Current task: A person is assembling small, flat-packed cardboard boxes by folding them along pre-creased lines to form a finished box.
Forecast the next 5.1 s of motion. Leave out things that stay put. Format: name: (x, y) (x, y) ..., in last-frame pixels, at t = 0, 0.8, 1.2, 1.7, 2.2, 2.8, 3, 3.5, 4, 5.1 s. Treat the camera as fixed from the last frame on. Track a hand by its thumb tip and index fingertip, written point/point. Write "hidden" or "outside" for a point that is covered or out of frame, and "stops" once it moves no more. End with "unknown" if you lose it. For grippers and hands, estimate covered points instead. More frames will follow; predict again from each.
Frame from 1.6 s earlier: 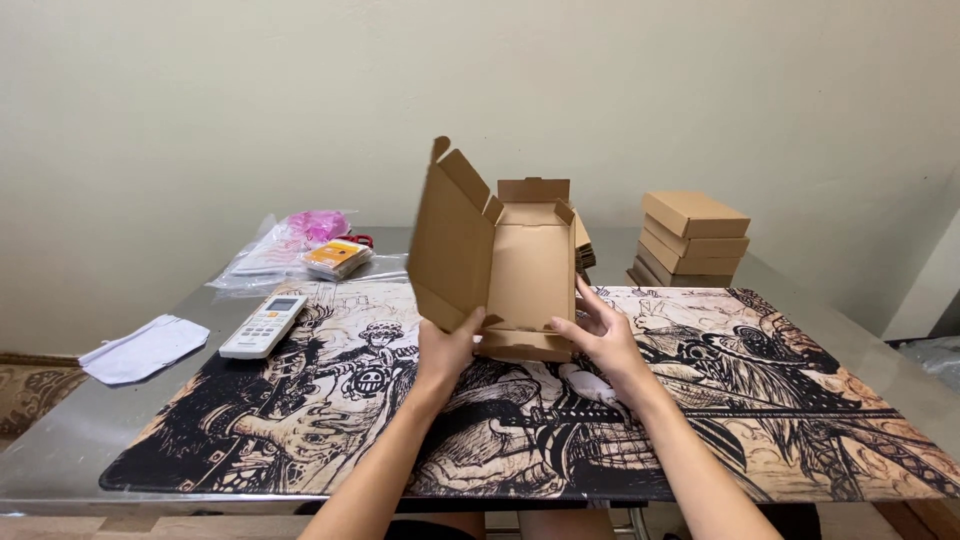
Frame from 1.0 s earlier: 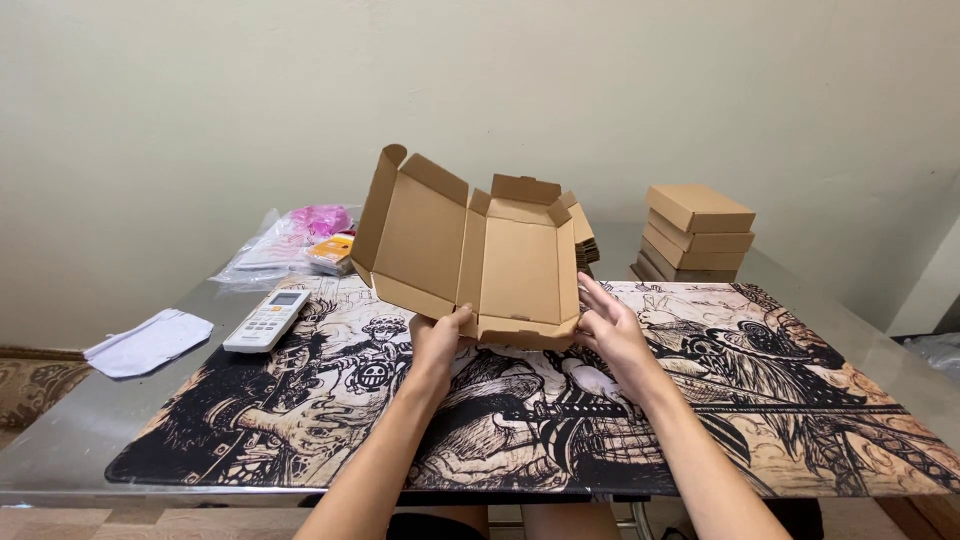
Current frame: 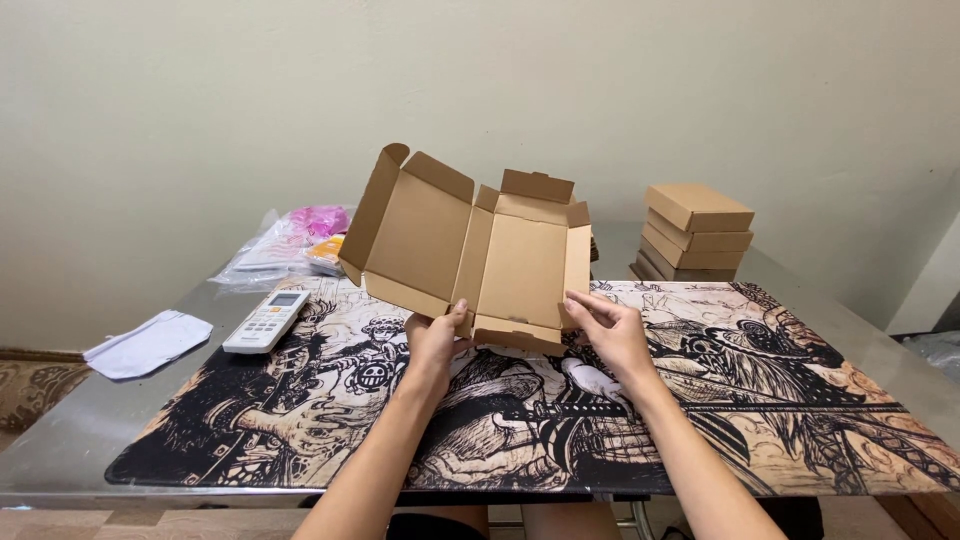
brown cardboard box blank: (474, 258) (508, 278) (499, 281) (507, 288) (515, 270) (513, 267) (511, 267) (505, 251) (514, 251) (517, 261)
left hand: (470, 299)/(448, 302) (469, 300)/(465, 303) (458, 299)/(456, 303) (464, 296)/(454, 305) (434, 279)/(456, 296) (473, 295)/(473, 301) (467, 292)/(462, 297) (460, 304)/(453, 280) (460, 299)/(452, 268) (466, 288)/(460, 274)
right hand: (571, 305)/(572, 292) (615, 307)/(656, 275) (604, 286)/(604, 289) (674, 273)/(641, 280) (640, 289)/(625, 289) (624, 288)/(623, 285) (596, 301)/(602, 289) (579, 304)/(595, 276) (583, 309)/(585, 280) (573, 296)/(575, 284)

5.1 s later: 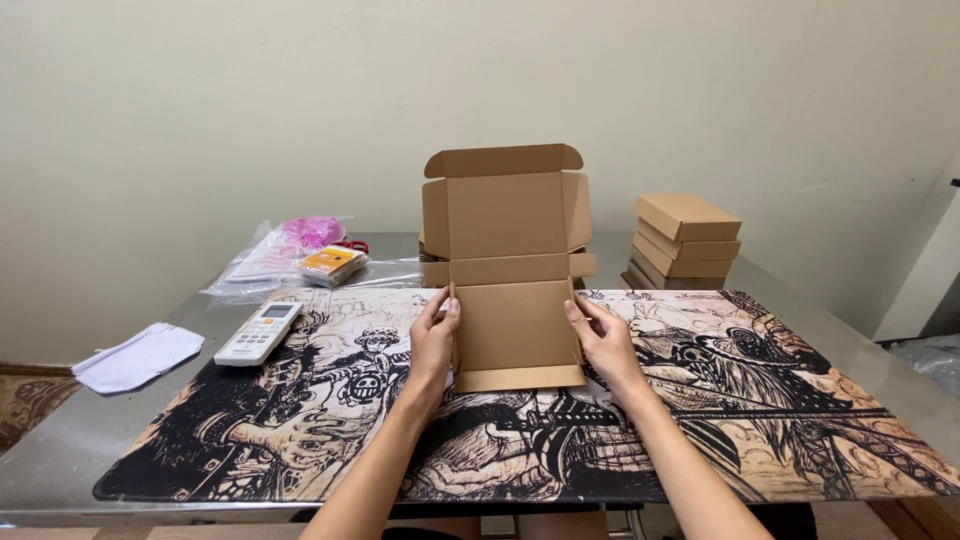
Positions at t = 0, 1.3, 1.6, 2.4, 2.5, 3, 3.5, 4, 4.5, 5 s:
brown cardboard box blank: (510, 272) (507, 311) (512, 316) (511, 320) (512, 321) (513, 334) (514, 340) (512, 338) (509, 341) (514, 356)
left hand: (460, 298)/(453, 285) (459, 333)/(444, 295) (451, 336)/(454, 306) (433, 311)/(454, 308) (440, 313)/(454, 309) (458, 313)/(446, 301) (459, 318)/(444, 294) (452, 305)/(444, 291) (423, 300)/(432, 304) (453, 302)/(449, 298)
right hand: (565, 306)/(567, 294) (589, 302)/(588, 296) (597, 308)/(599, 301) (596, 309)/(597, 315) (595, 307)/(596, 312) (570, 316)/(576, 314) (564, 322)/(573, 319) (572, 313)/(581, 307) (591, 301)/(589, 299) (573, 311)/(578, 302)

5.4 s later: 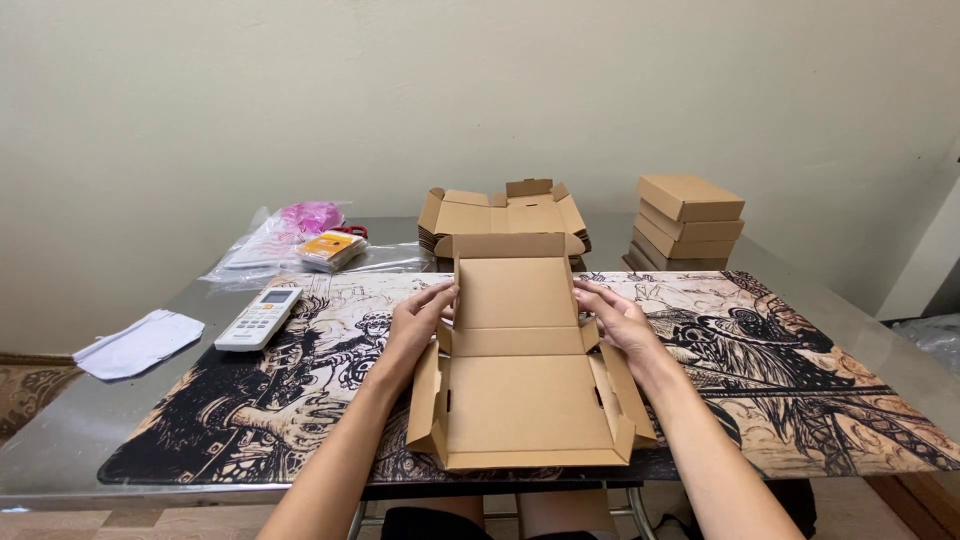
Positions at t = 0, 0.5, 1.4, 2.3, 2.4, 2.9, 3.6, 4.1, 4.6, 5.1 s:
brown cardboard box blank: (518, 345) (518, 354) (514, 376) (511, 380) (510, 380) (514, 383) (516, 397) (517, 406) stops
left hand: (456, 287)/(452, 283) (441, 288)/(429, 287) (442, 301)/(435, 272) (440, 298)/(435, 273) (441, 298)/(438, 273) (444, 301)/(444, 273) (452, 292)/(446, 288) (459, 296)/(449, 286) (446, 296)/(444, 280) (443, 301)/(444, 283)

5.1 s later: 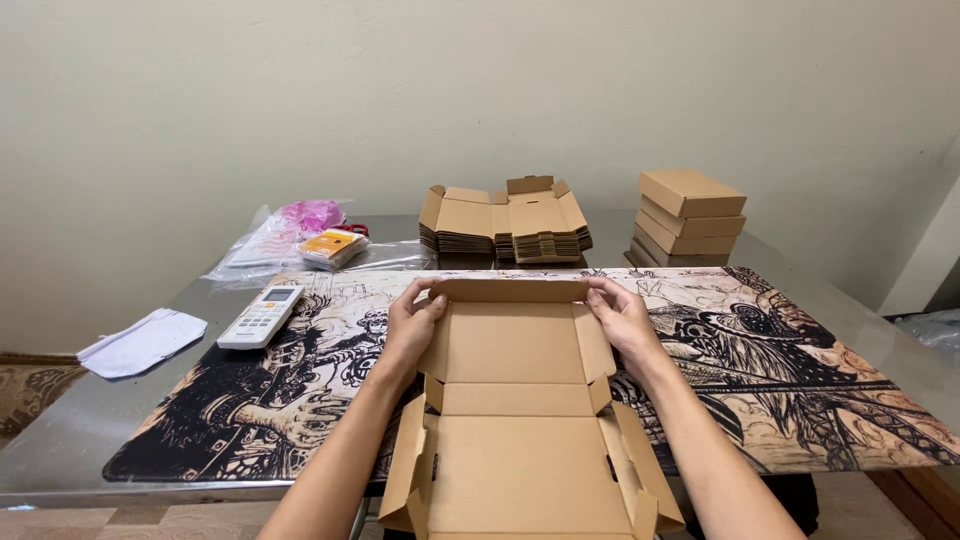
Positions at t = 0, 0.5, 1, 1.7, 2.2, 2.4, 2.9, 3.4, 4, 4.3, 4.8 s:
brown cardboard box blank: (518, 402) (518, 389) (520, 358) (520, 356) (519, 354) (501, 328) (504, 326) (516, 307) (499, 288) (511, 268) (508, 258)
left hand: (443, 299)/(444, 281) (433, 294)/(428, 280) (455, 293)/(450, 289) (452, 282)/(453, 289) (462, 289)/(458, 287) (433, 286)/(426, 289) (442, 272)/(443, 295) (466, 292)/(459, 297) (444, 278)/(433, 286) (460, 304)/(449, 295) (418, 280)/(439, 291)
right hand: (589, 291)/(580, 278) (564, 307)/(569, 285) (578, 305)/(587, 282) (596, 267)/(573, 277) (594, 273)/(577, 298) (567, 299)/(567, 297) (556, 301)/(556, 295) (563, 292)/(568, 283) (574, 303)/(590, 273) (599, 280)/(604, 266) (620, 265)/(608, 269)

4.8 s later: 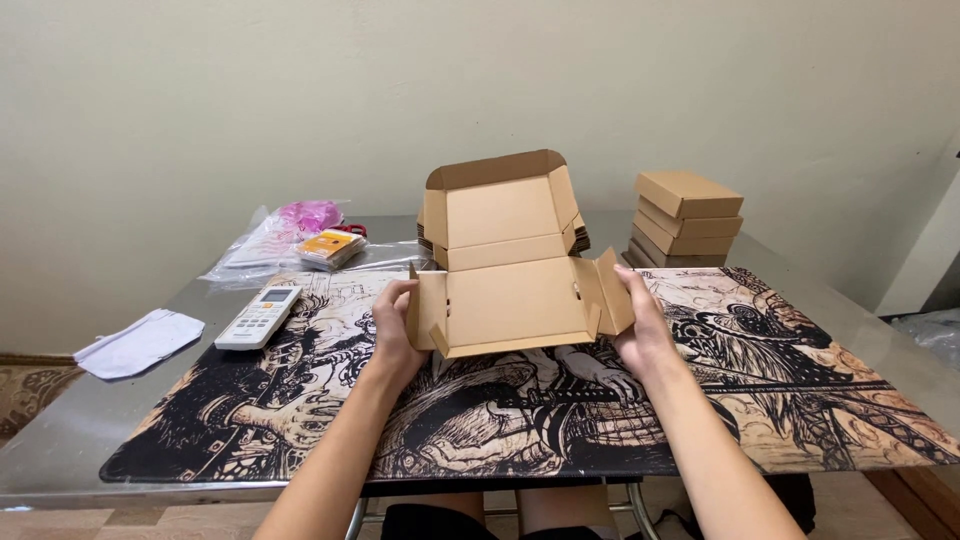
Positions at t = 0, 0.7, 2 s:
left hand: (417, 280)/(438, 290) (412, 277)/(430, 282) (444, 285)/(445, 270)
right hand: (618, 266)/(606, 269) (610, 270)/(600, 276) (557, 307)/(553, 306)

